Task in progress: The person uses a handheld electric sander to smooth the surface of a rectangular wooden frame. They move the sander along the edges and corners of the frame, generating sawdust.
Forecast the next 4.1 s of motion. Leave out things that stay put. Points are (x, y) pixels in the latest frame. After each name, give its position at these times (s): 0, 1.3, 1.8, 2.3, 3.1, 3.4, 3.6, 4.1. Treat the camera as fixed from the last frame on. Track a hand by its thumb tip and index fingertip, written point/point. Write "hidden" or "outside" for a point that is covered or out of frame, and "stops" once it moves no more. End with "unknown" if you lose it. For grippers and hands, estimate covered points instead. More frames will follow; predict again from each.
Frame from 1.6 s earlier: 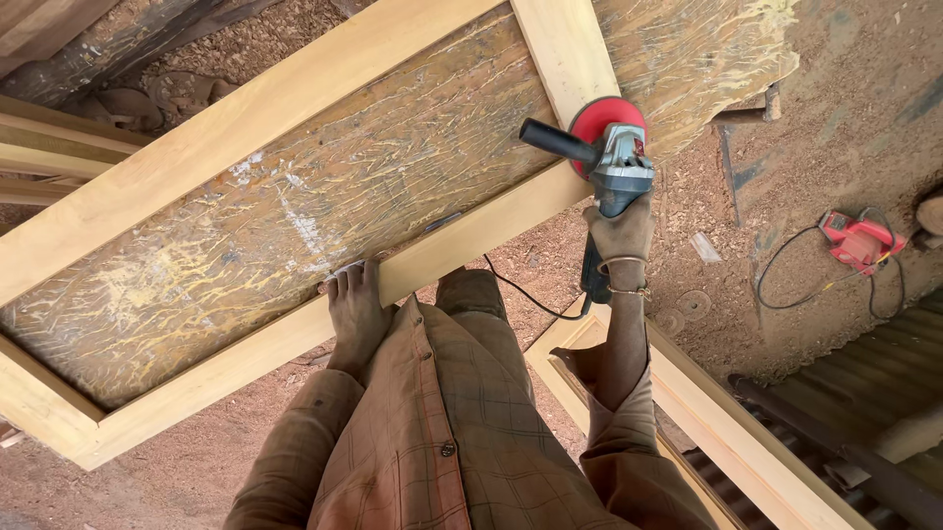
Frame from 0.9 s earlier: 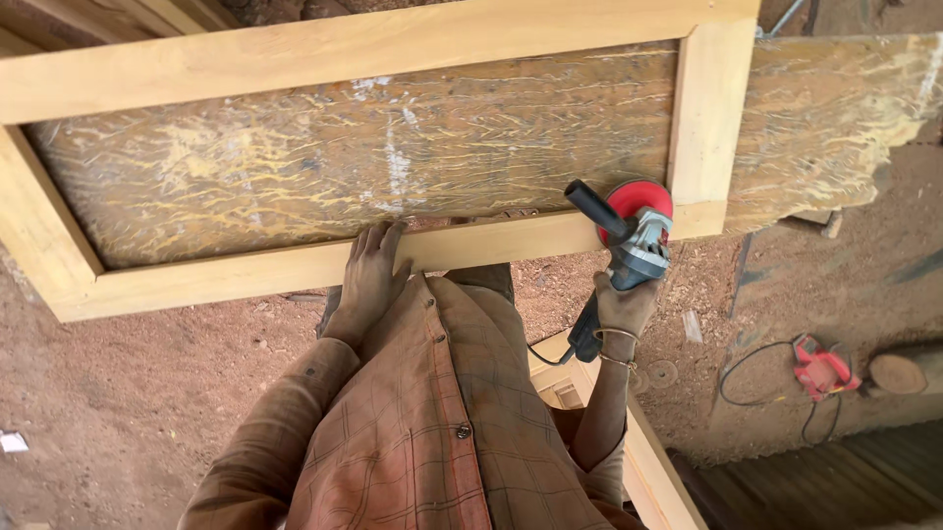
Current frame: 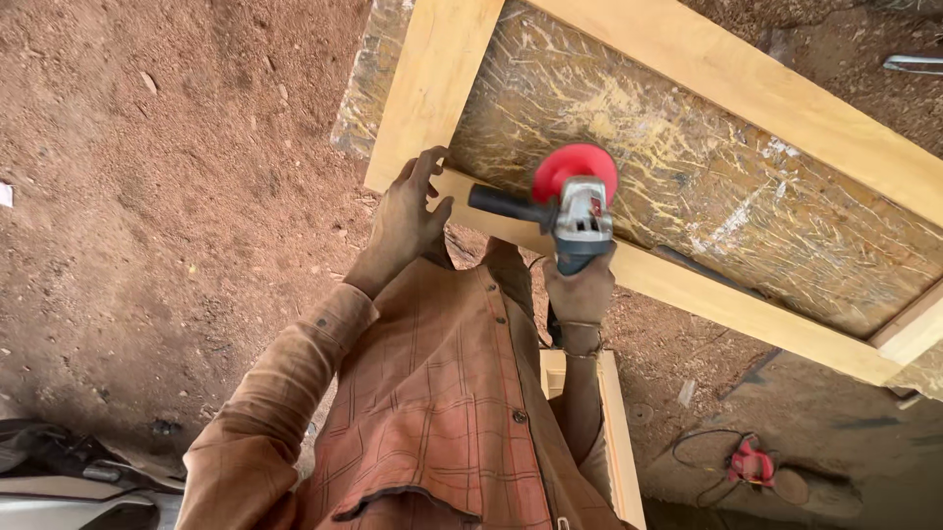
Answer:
electric sander with red disc: (581, 218) outside (480, 23) (465, 28) outside outside outside outside
left hand: (449, 211)/(441, 163) (434, 6)/(434, 1) (410, 66)/(410, 61) (394, 77)/(397, 71) (448, 16)/(449, 17) (392, 10)/(393, 4) (428, 39)/(425, 36) (449, 1)/(452, 2)
right hand: (551, 260)/(597, 245) (524, 43)/outside (495, 88)/(527, 25) (483, 92)/(519, 20) (531, 56)/outside (480, 44)/outside (506, 69)/(542, 12) (529, 51)/outside

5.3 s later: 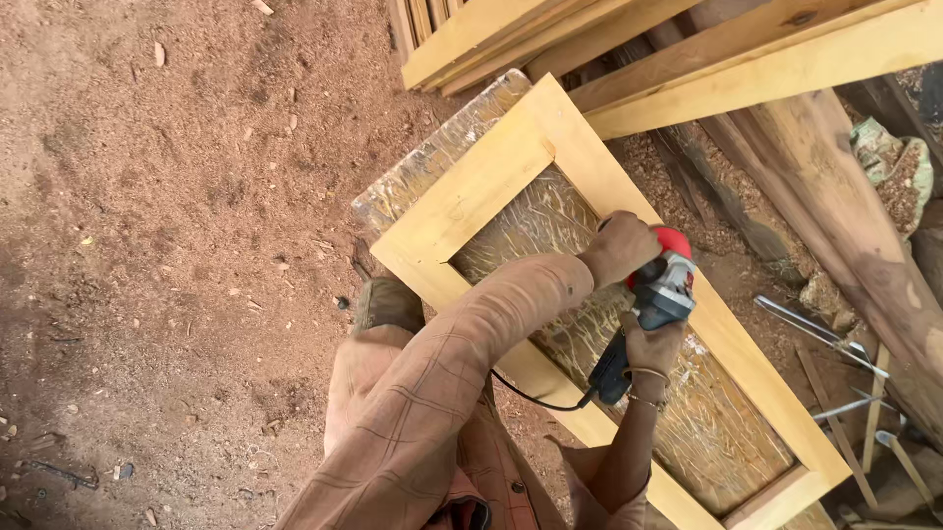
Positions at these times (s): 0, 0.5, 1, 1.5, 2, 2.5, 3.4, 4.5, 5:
electric sander with red disc: (663, 291) (559, 148) (532, 142) (487, 164) (415, 191) (409, 217) (530, 150) (411, 230) (532, 148)
left hand: (641, 255)/(635, 256) (490, 136)/(492, 135) (460, 153)/(463, 148) (417, 181)/(418, 177) (355, 224)/(354, 219) (351, 242)/(348, 234) (454, 143)/(460, 133) (348, 249)/(346, 244) (460, 150)/(462, 143)
right hand: (623, 313)/(652, 300) (540, 198)/(580, 174) (523, 195)/(559, 165) (486, 215)/(521, 173) (429, 240)/(455, 200) (417, 262)/(451, 217) (522, 192)/(563, 158) (416, 279)/(453, 233) (518, 200)/(556, 175)

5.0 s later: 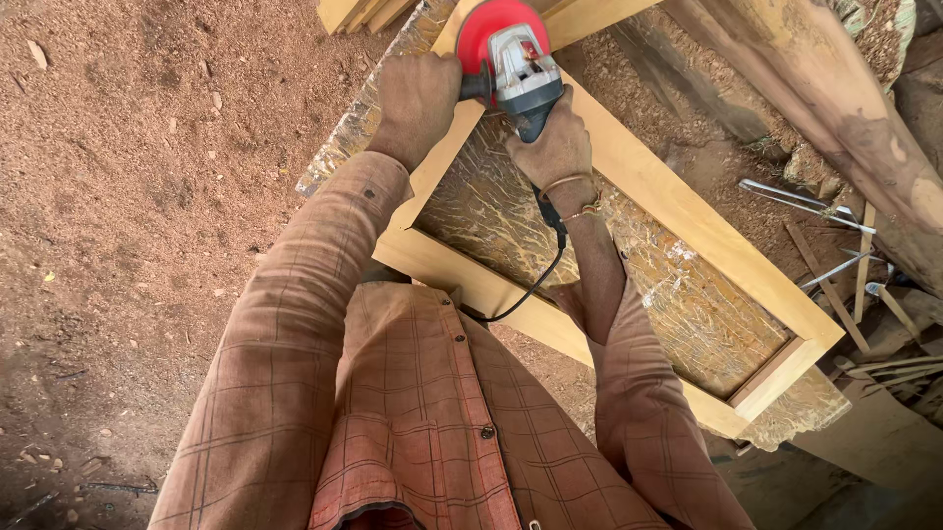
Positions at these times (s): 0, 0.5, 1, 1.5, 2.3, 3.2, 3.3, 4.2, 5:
electric sander with red disc: (522, 71) (532, 74) (558, 60) (540, 72) (536, 69) (427, 199) (396, 221) (494, 81) (657, 214)
left hand: (438, 92)/(439, 84) (457, 86)/(459, 77) (471, 76)/(475, 69) (466, 75)/(469, 67) (453, 66)/(459, 61) (361, 229)/(357, 230) (343, 254)/(339, 252) (414, 95)/(415, 92) (601, 184)/(600, 186)
right hand: (517, 138)/(555, 98) (536, 135)/(583, 79) (547, 126)/(608, 74) (542, 134)/(591, 80) (529, 126)/(581, 77) (443, 254)/(474, 200) (424, 266)/(442, 218) (498, 149)/(532, 104) (630, 250)/(666, 233)

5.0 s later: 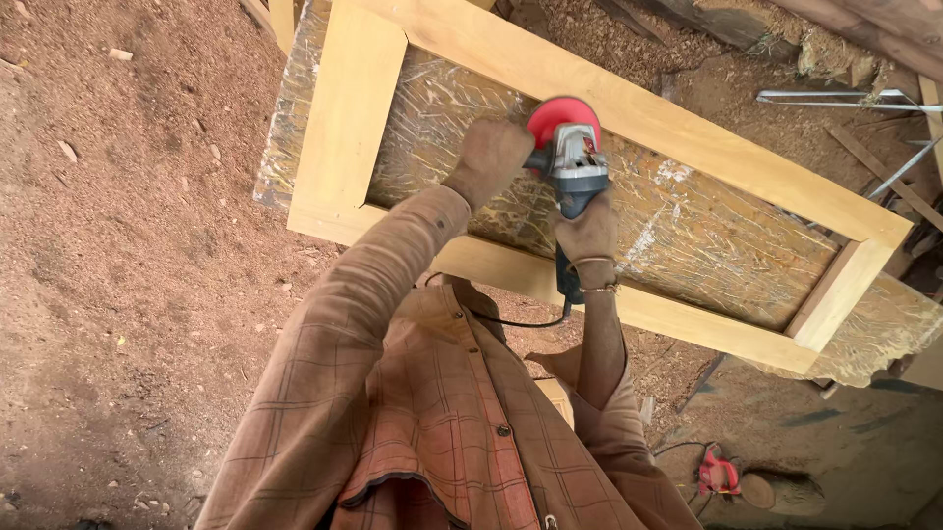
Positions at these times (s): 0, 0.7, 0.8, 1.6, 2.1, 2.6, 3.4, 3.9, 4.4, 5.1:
electric sander with red disc: (575, 162) (450, 33) (508, 63) (763, 317) (725, 309) (739, 331) (812, 328) (703, 259) (453, 187) (557, 255)
left hand: (509, 145)/(509, 148) (373, 64)/(368, 59) (428, 82)/(425, 77) (497, 94)/(482, 33) (544, 80)/(521, 9) (634, 120)/(638, 63) (693, 378)/(672, 355) (614, 363)/(608, 347) (392, 269)/(357, 220) (475, 240)/(480, 231)
right hand: (551, 208)/(592, 180) (465, 109)/(499, 54) (514, 128)/(546, 88) (715, 334)/(768, 329) (681, 333)/(720, 323) (699, 343)/(728, 339) (762, 322)/(782, 317) (656, 280)/(693, 265) (448, 242)/(486, 199) (536, 298)/(580, 280)

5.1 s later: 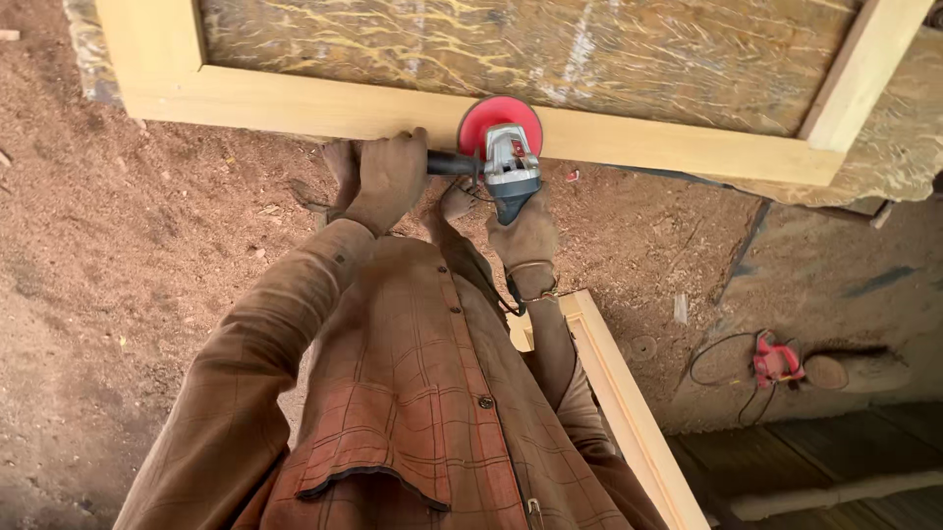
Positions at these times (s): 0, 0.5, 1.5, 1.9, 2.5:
electric sander with red disc: (508, 162) (753, 187) (790, 186) (877, 185) (923, 101)
rectangular light wooden frame: (516, 29) (515, 55) (660, 55) (736, 49) (736, 49)
left hand: (416, 167)/(417, 154) (626, 147)/(653, 100) (435, 187)/(402, 133) (443, 204)/(409, 140) (539, 331)/(527, 326)
right hand: (496, 216)/(543, 185) (718, 208)/(753, 208) (752, 206)/(776, 214) (841, 220)/(874, 209) (879, 125)/(912, 128)

